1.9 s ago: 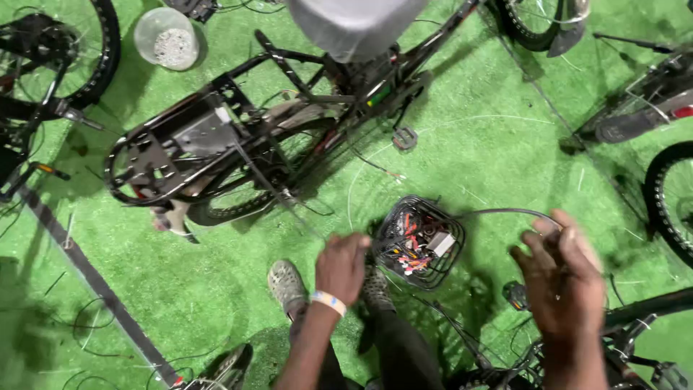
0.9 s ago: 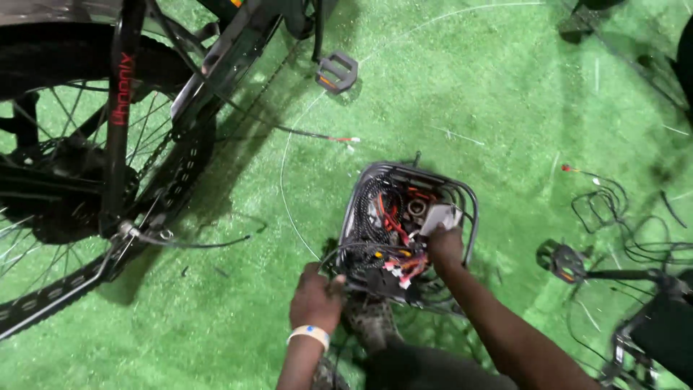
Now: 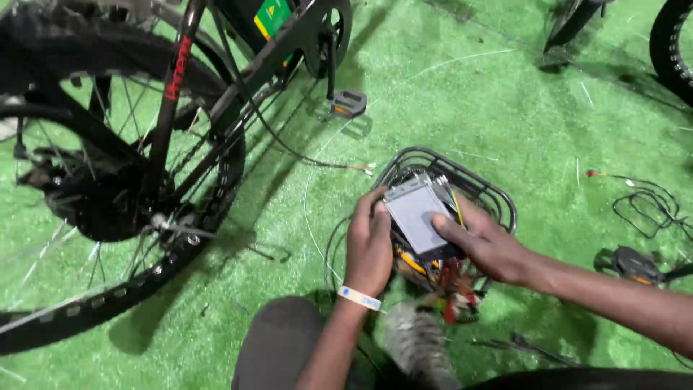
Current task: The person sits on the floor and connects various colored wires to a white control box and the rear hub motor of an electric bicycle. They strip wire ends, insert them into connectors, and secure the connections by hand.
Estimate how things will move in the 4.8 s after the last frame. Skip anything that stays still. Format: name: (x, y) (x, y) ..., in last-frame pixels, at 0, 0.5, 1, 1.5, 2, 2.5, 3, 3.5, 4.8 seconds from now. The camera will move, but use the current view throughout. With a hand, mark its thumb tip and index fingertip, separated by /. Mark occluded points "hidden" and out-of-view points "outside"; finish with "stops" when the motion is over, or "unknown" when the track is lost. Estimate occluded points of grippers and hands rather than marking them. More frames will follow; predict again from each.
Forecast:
silver-white control box with colored wires: (420, 219) (354, 249) (318, 220) (309, 222) (295, 227) (307, 258) (243, 262) (323, 320) (225, 347)
black motor cable with colored wire ends: (330, 249) (413, 224) (420, 210) (388, 236) (427, 177) (350, 309) (321, 319) (325, 276) (322, 289)
left hand: (382, 206)/(387, 189) (328, 222)/(341, 224) (303, 208)/(303, 209) (306, 205)/(303, 205) (308, 219)/(293, 220) (312, 220)/(302, 211) (212, 251)/(233, 234) (322, 294)/(308, 282) (305, 279)/(306, 275)
right hand: (433, 223)/(424, 189) (396, 229)/(383, 243) (422, 226)/(426, 190) (408, 150)/(424, 163) (519, 6)/outside (321, 215)/(314, 225) (343, 244)/(355, 245) (363, 273)/(360, 268) (335, 293)/(334, 288)

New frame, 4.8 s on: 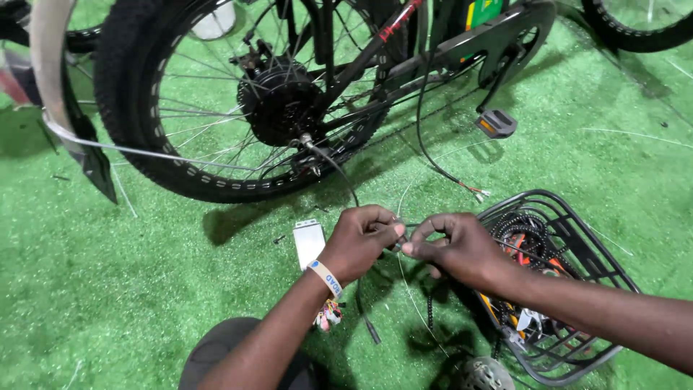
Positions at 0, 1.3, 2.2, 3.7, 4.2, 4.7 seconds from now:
black motor cable with colored wire ends: (405, 245) (397, 239) (425, 256) (411, 254) (401, 240) (417, 248)
left hand: (396, 227)/(396, 226) (383, 214)/(382, 216) (391, 221)/(387, 220) (328, 190)/(332, 206) (349, 214)/(351, 202) (357, 211)/(351, 205)
right hand: (416, 255)/(415, 251) (406, 233)/(401, 233) (402, 238)/(395, 223) (364, 230)/(361, 221) (374, 213)/(367, 214) (376, 211)/(369, 210)

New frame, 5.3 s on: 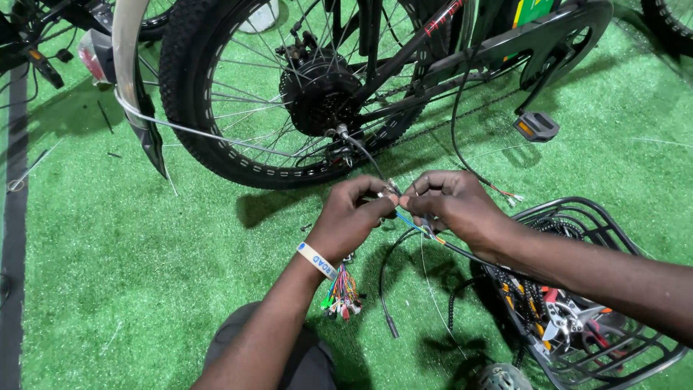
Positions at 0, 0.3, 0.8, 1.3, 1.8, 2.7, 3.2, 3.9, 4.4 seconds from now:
silver-white control box with colored wires: (343, 271) (343, 271) (343, 271) (343, 271) (343, 271) (280, 305) outside hidden hidden
black motor cable with colored wire ends: (455, 249) (457, 251) (455, 248) (454, 248) (434, 226) (387, 277) (373, 315) (373, 304) (431, 256)
left hand: (393, 203)/(394, 199) (389, 198)/(390, 199) (388, 192)/(394, 188) (376, 185)/(388, 190) (334, 179)/(351, 185) (280, 275)/(287, 286) (274, 263)/(281, 269) (303, 257)/(307, 275) (303, 234)/(293, 221)
right hand: (409, 202)/(408, 201) (409, 200)/(407, 198) (408, 195)/(406, 196) (410, 191)/(409, 192) (377, 177)/(382, 176) (294, 208)/(298, 211) (271, 226)/(266, 220) (317, 225)/(302, 212) (323, 200)/(315, 182)

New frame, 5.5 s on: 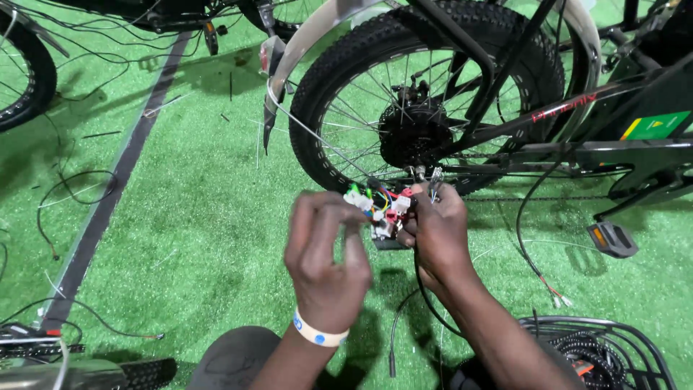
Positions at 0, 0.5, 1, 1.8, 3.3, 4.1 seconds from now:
silver-white control box with colored wires: (388, 225) (391, 244) (402, 240) (373, 272) (373, 259) (384, 242)
black motor cable with colored wire ends: (428, 301) (429, 305) (437, 308) (424, 216) (445, 293) (456, 309)
left hand: (343, 217)/(357, 218) (389, 214)/(384, 191) (402, 222)/(394, 206) (379, 209)/(369, 195) (377, 216)/(380, 199) (383, 223)/(373, 197)
right hand: (415, 189)/(415, 186) (406, 191)/(409, 193) (415, 197)/(417, 192) (404, 219)/(401, 209) (411, 212)/(403, 210) (419, 213)/(415, 213)

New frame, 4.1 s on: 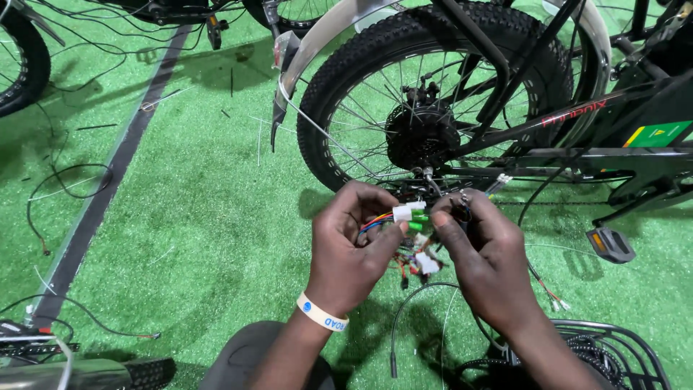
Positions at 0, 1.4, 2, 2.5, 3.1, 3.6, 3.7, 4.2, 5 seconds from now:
silver-white control box with colored wires: (412, 251) (416, 254) (400, 263) (409, 258) (412, 245) (395, 245) (390, 239) (401, 257) (401, 251)
black motor cable with colored wire ends: (476, 320) (467, 227) (471, 233) (469, 236) (470, 249) (457, 309) (459, 310) (463, 312) (455, 313)
left hand: (401, 229)/(393, 203) (413, 241)/(404, 229) (417, 247)/(410, 229) (424, 251)/(412, 236) (429, 256)/(418, 245) (397, 234)/(393, 217) (394, 235)/(390, 218) (413, 223)/(414, 218) (403, 221)/(411, 217)
right hand: (438, 220)/(433, 220) (440, 228)/(442, 228) (442, 227)/(446, 225) (438, 233)/(442, 232) (436, 245)/(437, 245) (433, 231)/(429, 206) (436, 231)/(430, 210) (431, 224)/(425, 221) (405, 256)/(418, 211)

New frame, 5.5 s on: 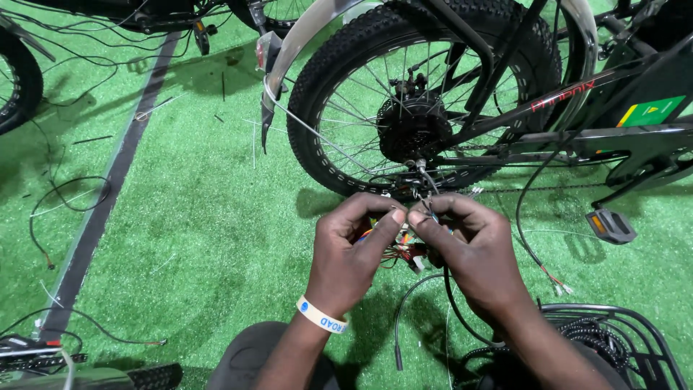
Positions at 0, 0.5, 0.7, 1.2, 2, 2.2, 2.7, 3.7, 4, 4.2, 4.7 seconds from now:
silver-white control box with colored wires: (394, 249) (381, 251) (377, 265) (375, 262) (372, 243) (374, 244) (376, 242) (362, 226) (385, 266) (393, 288) (381, 276)
black motor cable with colored wire ends: (452, 303) (454, 301) (457, 307) (464, 311) (451, 311) (453, 313) (452, 314) (456, 311) (459, 310) (453, 312) (447, 303)
left hand: (397, 219)/(404, 216) (397, 229)/(397, 205) (395, 230)/(392, 206) (395, 233)/(387, 212) (398, 239)/(394, 230) (396, 236)/(395, 231) (403, 247)/(393, 231) (400, 245)/(398, 234) (402, 244)/(406, 234) (394, 245)/(408, 234) (391, 232)/(391, 223)
right hand: (415, 226)/(418, 216) (429, 211)/(420, 220) (428, 216)/(422, 227) (423, 227)/(421, 234) (422, 231)/(422, 237) (422, 233)/(421, 242) (420, 234)/(415, 244) (426, 239)/(419, 244) (428, 237)/(423, 243) (424, 240)/(420, 246) (425, 226)/(418, 208)

